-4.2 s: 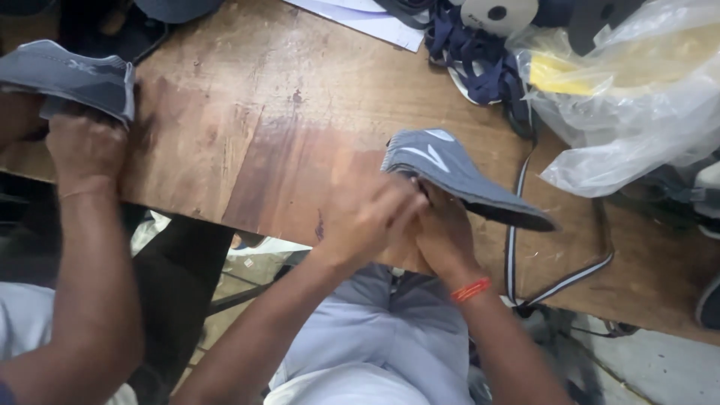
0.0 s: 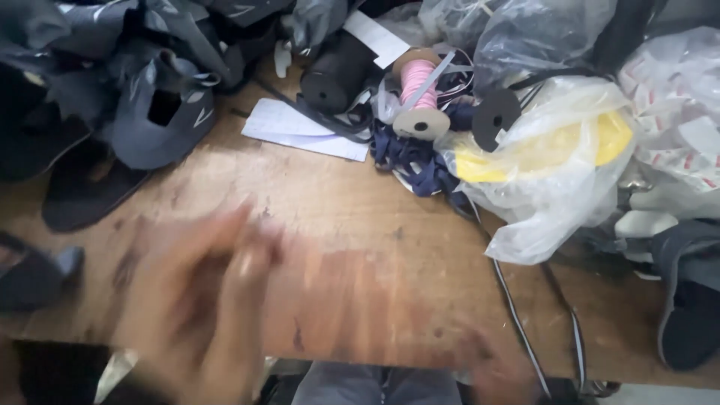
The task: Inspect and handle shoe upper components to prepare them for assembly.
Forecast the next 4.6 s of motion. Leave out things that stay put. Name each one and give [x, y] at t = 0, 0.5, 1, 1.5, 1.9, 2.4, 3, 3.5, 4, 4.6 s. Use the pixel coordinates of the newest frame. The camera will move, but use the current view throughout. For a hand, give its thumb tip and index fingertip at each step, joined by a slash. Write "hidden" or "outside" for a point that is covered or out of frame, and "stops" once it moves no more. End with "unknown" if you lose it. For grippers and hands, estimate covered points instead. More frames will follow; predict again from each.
grey shoe upper with white logo: [315, 20] outside [291, 6] [345, 143] [420, 382] outside outside outside outside [384, 299]
left hand: [260, 266]/[265, 230] [311, 38]/[310, 13] [284, 14]/[274, 17] [308, 178]/[307, 181] [336, 338]/[341, 341] [401, 339]/[390, 331] [409, 306]/[441, 273] [411, 288]/[390, 255] [389, 308]/[427, 286] [398, 355]/[395, 335]

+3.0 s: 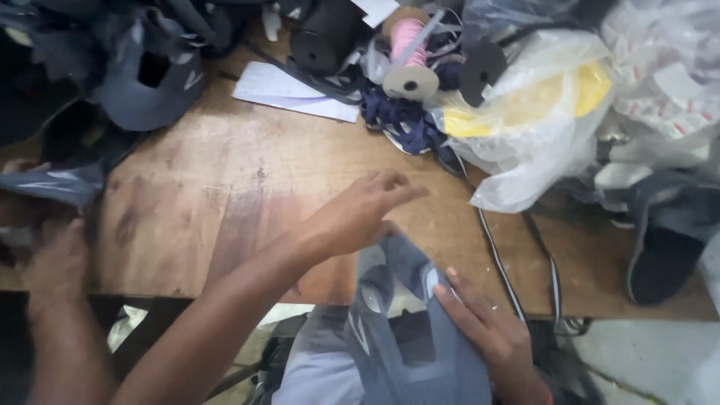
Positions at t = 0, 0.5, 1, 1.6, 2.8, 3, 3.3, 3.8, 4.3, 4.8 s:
grey shoe upper with white logo: [414, 332] [417, 318] [415, 319] [370, 226] [391, 193] [387, 195] [381, 192] [381, 178] [375, 196] [378, 210]
left hand: [392, 229]/[421, 198] [394, 214]/[375, 188] [374, 230]/[408, 207] [385, 281]/[382, 265] [371, 229]/[377, 220] [369, 229]/[375, 214] [378, 225]/[381, 211] [379, 236]/[373, 206] [380, 220]/[381, 196] [382, 227]/[383, 194]
right hand: [455, 316]/[438, 286] [460, 310]/[442, 278] [457, 308]/[438, 274] [422, 232]/[397, 215] [396, 223]/[398, 205] [397, 219]/[396, 216] [392, 210]/[392, 208] [387, 198]/[384, 194] [384, 219]/[378, 217] [392, 219]/[386, 208]

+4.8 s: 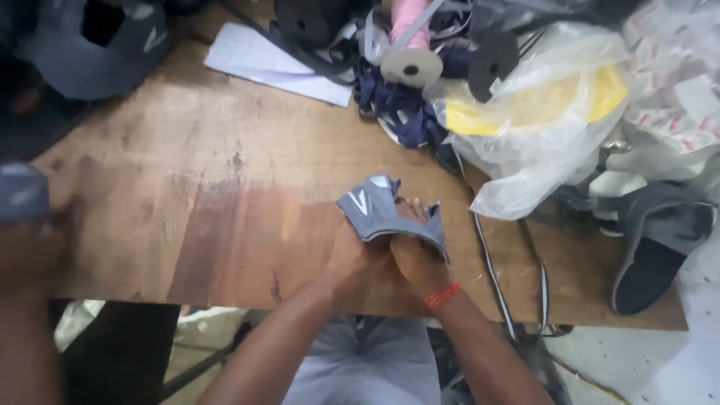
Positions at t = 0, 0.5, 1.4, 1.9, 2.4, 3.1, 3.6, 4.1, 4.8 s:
grey shoe upper with white logo: [390, 216] [402, 203] [395, 211] [395, 207] [393, 194] [397, 226] [391, 216] [397, 204] [372, 194]
left hand: [392, 234]/[396, 198] [388, 235]/[400, 205] [354, 260]/[360, 254] [387, 238]/[393, 220] [398, 197]/[400, 208] [387, 234]/[413, 215] [364, 268]/[368, 258] [364, 258]/[364, 252] [355, 235]/[363, 222]
right hand: [398, 222]/[392, 210] [399, 223]/[394, 211] [406, 245]/[403, 217] [397, 253]/[398, 226] [403, 237]/[400, 221] [395, 259]/[397, 225] [400, 236]/[394, 220] [406, 241]/[403, 226] [370, 236]/[377, 220]

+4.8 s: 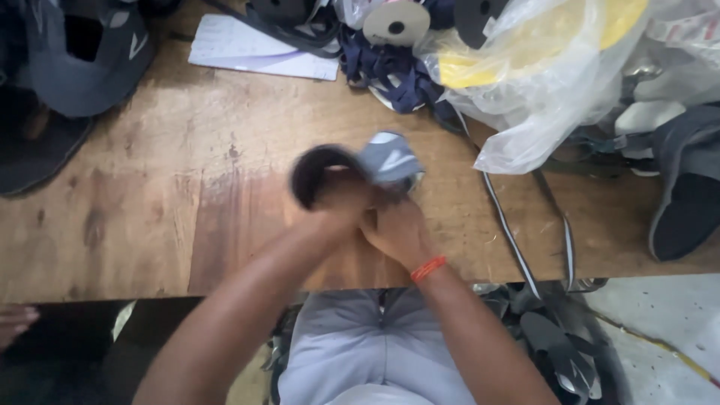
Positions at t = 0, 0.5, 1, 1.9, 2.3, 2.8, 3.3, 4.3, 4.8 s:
grey shoe upper with white logo: [360, 169] [328, 178] [352, 189] [362, 175] [362, 177] [359, 194] [354, 181] [367, 171] [367, 173]
left hand: [351, 213]/[358, 199] [351, 197]/[357, 183] [368, 198]/[372, 171] [381, 175]/[385, 156] [377, 182]/[381, 164] [365, 218]/[365, 186] [356, 206]/[362, 185] [392, 241]/[388, 215] [378, 205]/[361, 177]
right hand: [364, 211]/[368, 194] [369, 188]/[367, 182] [384, 210]/[385, 200] [398, 197]/[398, 187] [399, 215]/[398, 198] [369, 252]/[381, 205] [364, 235]/[368, 202] [382, 209]/[376, 194] [383, 237]/[387, 223]

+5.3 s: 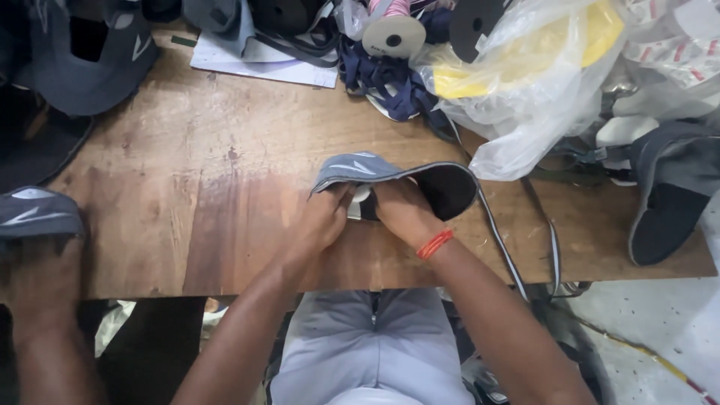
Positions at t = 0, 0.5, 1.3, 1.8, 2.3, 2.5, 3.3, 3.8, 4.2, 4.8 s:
grey shoe upper with white logo: [391, 182] [393, 184] [397, 184] [404, 180] [401, 191] [398, 193] [392, 198] [415, 189] [397, 201] [383, 191]
left hand: [352, 191]/[357, 179] [352, 200]/[354, 181] [355, 199]/[362, 183] [362, 201]/[364, 187] [361, 233]/[364, 216] [361, 230]/[368, 205] [392, 252]/[384, 211] [403, 273]/[390, 221] [406, 271]/[399, 259] [347, 210]/[353, 174]
right hand: [383, 194]/[369, 171] [375, 186]/[374, 176] [375, 192]/[378, 165] [381, 188]/[386, 168] [387, 199]/[379, 179] [389, 201]/[389, 187] [402, 247]/[384, 232] [398, 209]/[387, 193] [383, 221]/[378, 207] [370, 234]/[377, 188]

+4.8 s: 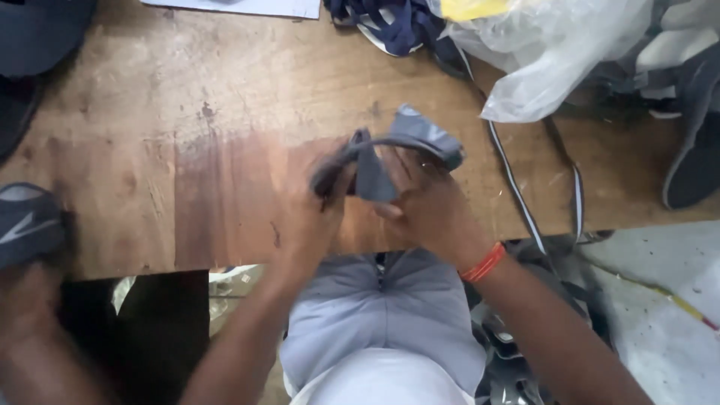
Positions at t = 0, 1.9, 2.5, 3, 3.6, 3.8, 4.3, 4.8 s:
grey shoe upper with white logo: outside outside [331, 94] [376, 199] [384, 221] [414, 227] [250, 130] [372, 119]
left hand: [347, 182]/[352, 141] outside [337, 97]/[335, 75] [359, 243]/[337, 175] [406, 341]/[420, 304] [413, 304]/[419, 270] [358, 188]/[365, 148] [367, 175]/[362, 151]

